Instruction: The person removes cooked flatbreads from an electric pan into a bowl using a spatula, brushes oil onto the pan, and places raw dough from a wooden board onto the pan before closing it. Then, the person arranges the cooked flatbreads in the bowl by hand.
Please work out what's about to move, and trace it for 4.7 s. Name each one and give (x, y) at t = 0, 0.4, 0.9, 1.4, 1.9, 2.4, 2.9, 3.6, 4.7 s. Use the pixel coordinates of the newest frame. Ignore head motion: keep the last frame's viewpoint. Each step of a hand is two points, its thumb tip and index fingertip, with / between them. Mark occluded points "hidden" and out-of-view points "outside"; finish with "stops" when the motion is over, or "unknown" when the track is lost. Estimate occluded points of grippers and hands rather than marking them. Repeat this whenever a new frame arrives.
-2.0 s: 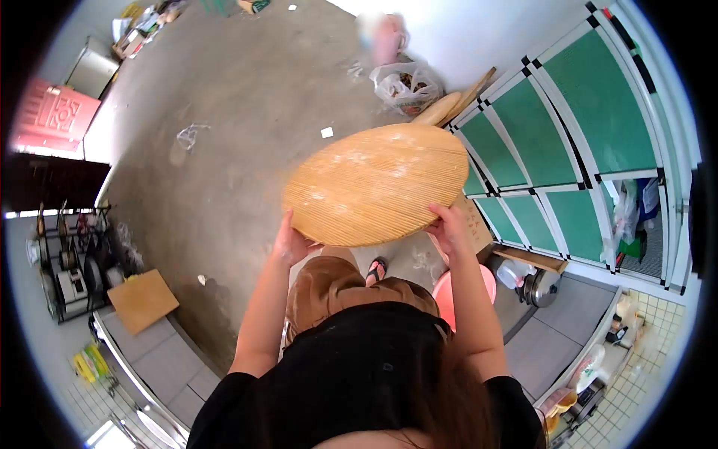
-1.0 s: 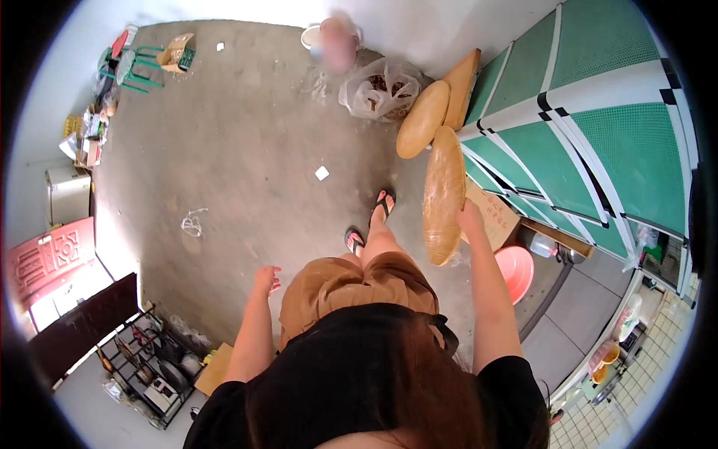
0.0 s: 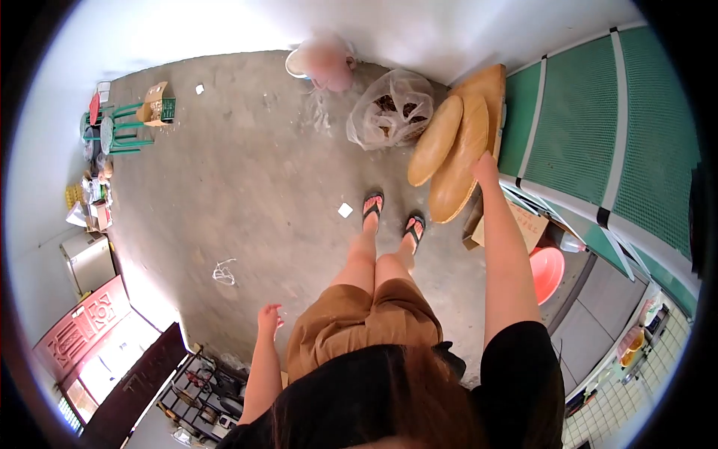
large round woven tray: (461, 163) (465, 128) (450, 138) (450, 138) (450, 138) (450, 138) (450, 138) (450, 138) hidden
left hand: (275, 309)/(280, 306) (273, 311)/(275, 309) (267, 242)/(267, 255) (450, 246)/(447, 253) (500, 391)/(503, 387) (524, 382)/(526, 378) (546, 411)/(548, 409) (588, 385)/(588, 382) (642, 334)/(644, 332)
right hand: (477, 159)/(482, 158) (462, 167)/(470, 156) (465, 253)/(474, 245) (439, 385)/(445, 384) (396, 433)/(394, 433) outside outside outside (636, 344)/(640, 342)

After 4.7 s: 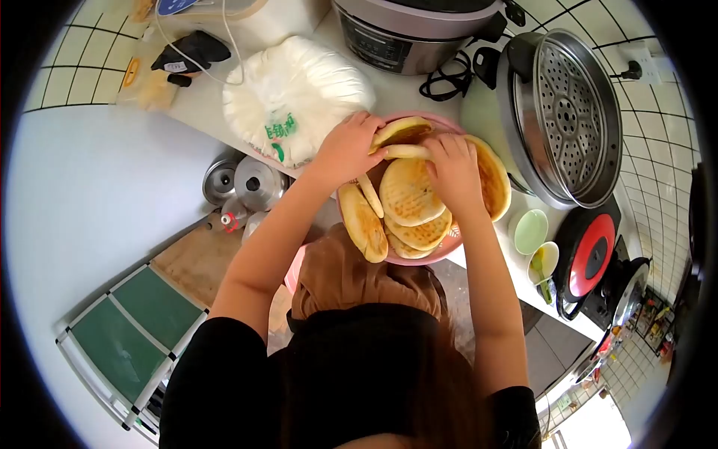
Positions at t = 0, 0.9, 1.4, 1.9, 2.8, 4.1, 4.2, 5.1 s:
small pale flatbread: (405, 152) (417, 141) (432, 133) stops
round golden flatbread: (411, 192) (411, 192) (412, 175) (429, 170) (447, 173) stops
golden spotted flatbread: (422, 231) (422, 231) (422, 231) (421, 195) (438, 185) (458, 196) stops
round flatbread with grid marks: (412, 247) (412, 247) (412, 247) (412, 247) (420, 218) (403, 223) stops
small round browned flatbread: hidden hidden (410, 251) (410, 251) (410, 251) (421, 233) (420, 231) (474, 195)
left hand: (381, 147)/(381, 127) (376, 140)/(372, 121) (341, 168)/(339, 158) (392, 171)/(395, 162) (397, 182)/(402, 173) (406, 207)/(412, 204) stops
right hand: (435, 160)/(430, 139) (446, 164)/(452, 148) (431, 214)/(431, 194) (433, 212)/(432, 193) (438, 223)/(433, 212) (444, 247)/(452, 240) (439, 243)/(449, 236) (486, 201)/(495, 196)

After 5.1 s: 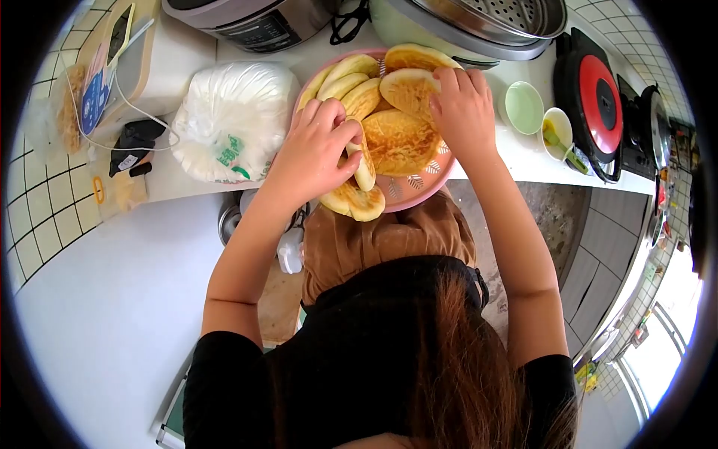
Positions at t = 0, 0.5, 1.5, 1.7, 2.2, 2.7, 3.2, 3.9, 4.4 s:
round flatbread with grid marks: (363, 165) (361, 164) (364, 166) (363, 167) (362, 161) (373, 157) (413, 159) (391, 175) (391, 175)
large oval browned flatbread: (398, 143) (396, 142) (398, 143) (398, 142) (396, 152) (412, 174) (422, 186) (425, 196) (410, 204)
left hand: (355, 154)/(351, 142) (353, 155)/(350, 146) (352, 157)/(364, 145) (350, 158)/(362, 146) (344, 154)/(350, 142) (356, 157)/(357, 145) (406, 178)/(399, 162) (303, 163)/(302, 155) (296, 197)/(292, 174)
right hand: (439, 95)/(443, 84) (425, 159)/(431, 160) (424, 147)/(437, 140) (417, 145)/(432, 140) (428, 154)/(441, 142) (433, 178)/(438, 184) (435, 178)/(434, 193) (447, 179)/(449, 199) (454, 119)/(459, 110)

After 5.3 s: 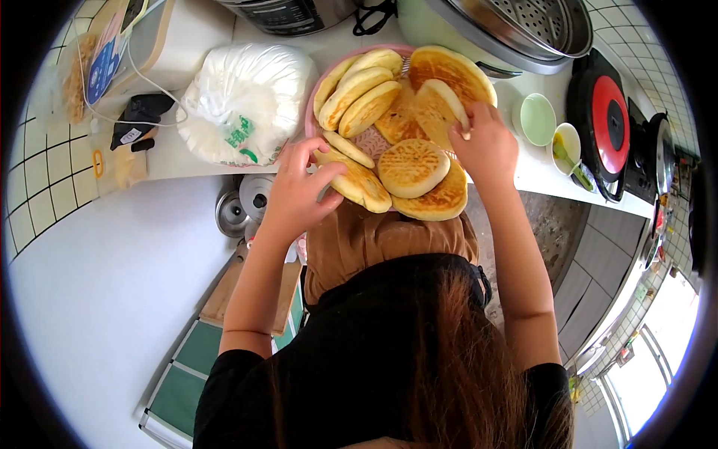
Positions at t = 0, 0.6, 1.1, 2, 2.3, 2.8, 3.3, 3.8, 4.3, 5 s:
golden spotted flatbread: (370, 109) (370, 109) (370, 108) (380, 127) (381, 130) (387, 140) stops
left hand: (332, 193)/(339, 172) (313, 132)/(309, 114) (335, 113)/(329, 98) (333, 115)/(324, 95) (335, 115)/(325, 95) (331, 111)/(320, 93) (288, 114)/(288, 113) (288, 136)/(290, 131) (283, 140)/(283, 130) (346, 206)/(350, 199)
right hand: (459, 124)/(473, 117) (489, 111)/(501, 96) (410, 115)/(404, 92) (407, 133)/(408, 115) (411, 138)/(411, 118) (427, 149)/(431, 134) (530, 142)/(522, 154) (514, 151)/(510, 151) (515, 155)/(511, 152) (558, 221)/(557, 210)

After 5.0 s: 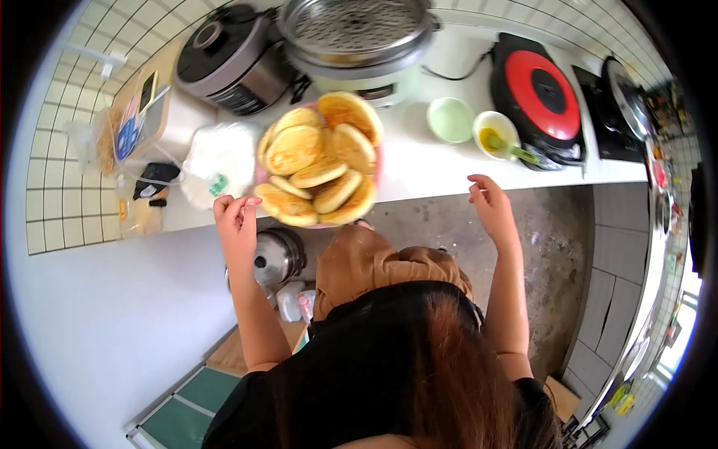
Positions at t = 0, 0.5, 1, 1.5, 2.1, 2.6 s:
left hand: (253, 203)/(257, 200) (523, 232)/(525, 231) (586, 252)/(587, 248) (565, 237)/(574, 236) (587, 197)/(594, 195) (631, 251)/(630, 250)
right hand: (475, 191)/(473, 182) (578, 313)/(577, 306) (571, 334)/(570, 328) (572, 325)/(571, 319) (589, 308)/(586, 305) (572, 363)/(570, 361)

